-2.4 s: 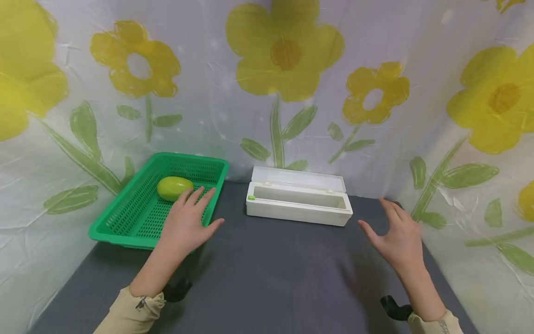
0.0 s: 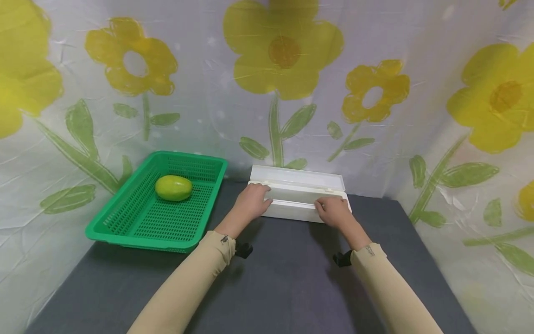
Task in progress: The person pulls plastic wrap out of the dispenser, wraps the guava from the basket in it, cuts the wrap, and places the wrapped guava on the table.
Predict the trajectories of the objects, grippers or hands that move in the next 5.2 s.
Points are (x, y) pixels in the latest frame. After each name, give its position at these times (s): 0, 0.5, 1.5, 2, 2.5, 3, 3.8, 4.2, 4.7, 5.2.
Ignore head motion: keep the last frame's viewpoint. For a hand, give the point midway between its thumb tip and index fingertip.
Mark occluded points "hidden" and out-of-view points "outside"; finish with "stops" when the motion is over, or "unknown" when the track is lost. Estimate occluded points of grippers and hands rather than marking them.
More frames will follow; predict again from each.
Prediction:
clear plastic wrap: hidden hidden (294, 196) (296, 196) (297, 196) (299, 197) (304, 197) stops
left hand: (266, 195) (265, 191) (268, 197) (267, 196) (267, 196) (266, 198) (280, 199) (290, 199) (284, 194) (277, 195)
right hand: (311, 204) (309, 202) (309, 200) (318, 200) (325, 199) (327, 197) (321, 187) stops

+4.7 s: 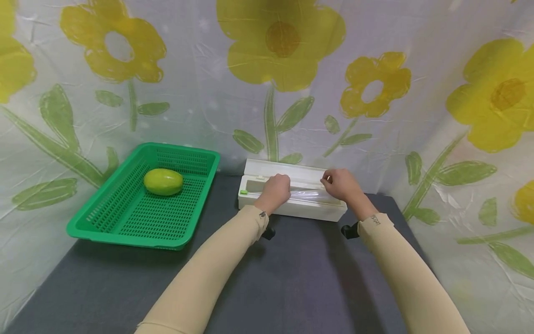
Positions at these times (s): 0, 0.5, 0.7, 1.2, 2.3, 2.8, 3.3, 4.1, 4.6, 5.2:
clear plastic wrap: (302, 192) (301, 192) (301, 192) (301, 191) (295, 191) (295, 190) (296, 189) (296, 177) (299, 171) (300, 165)
left hand: (279, 190) (272, 191) (273, 188) (278, 190) (250, 182) (253, 176) (250, 172) (257, 155) (254, 146) (253, 135)
right hand: (316, 181) (319, 181) (319, 184) (322, 192) (326, 197) (329, 192) (332, 185) (339, 170) (343, 157) (347, 148)

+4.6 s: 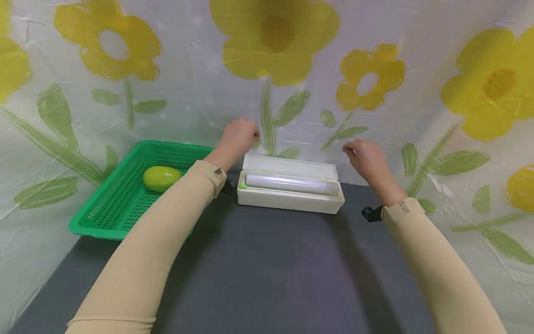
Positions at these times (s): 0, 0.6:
left hand: (252, 142) (251, 130)

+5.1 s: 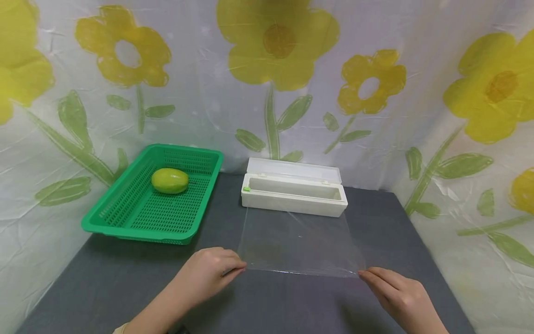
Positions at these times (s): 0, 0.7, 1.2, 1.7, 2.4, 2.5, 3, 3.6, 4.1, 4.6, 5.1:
clear plastic wrap: (297, 236) (293, 244) (292, 247) stops
left hand: (240, 268) (238, 286) (238, 297) (242, 303) (238, 297) (239, 295) (215, 240) (195, 208) (187, 198) (178, 194) (181, 190)
right hand: (359, 280) (343, 291) (333, 296) (335, 284) (331, 290) stops

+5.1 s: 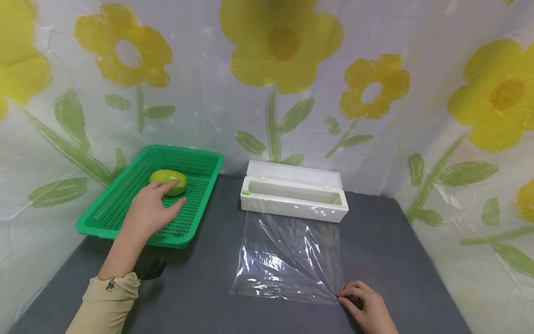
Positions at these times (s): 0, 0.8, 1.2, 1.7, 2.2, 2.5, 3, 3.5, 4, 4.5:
left hand: (179, 192) (177, 179) (176, 179) (174, 179) (172, 178) (173, 173) (173, 170) (171, 172) (172, 171) (167, 176)

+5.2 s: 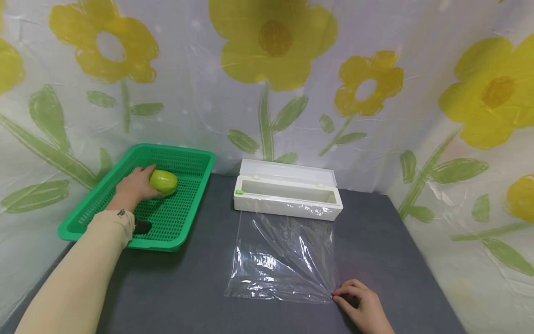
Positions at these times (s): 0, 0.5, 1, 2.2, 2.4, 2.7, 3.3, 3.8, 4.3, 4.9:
green guava: (161, 182) (162, 183) (163, 182) (167, 177) (168, 176) (170, 173) (168, 168) (168, 168) (166, 170) (173, 171)
left hand: (155, 180) (156, 182) (155, 182) (159, 178) (161, 177) (162, 175) (162, 171) (162, 171) (160, 173) (167, 174)

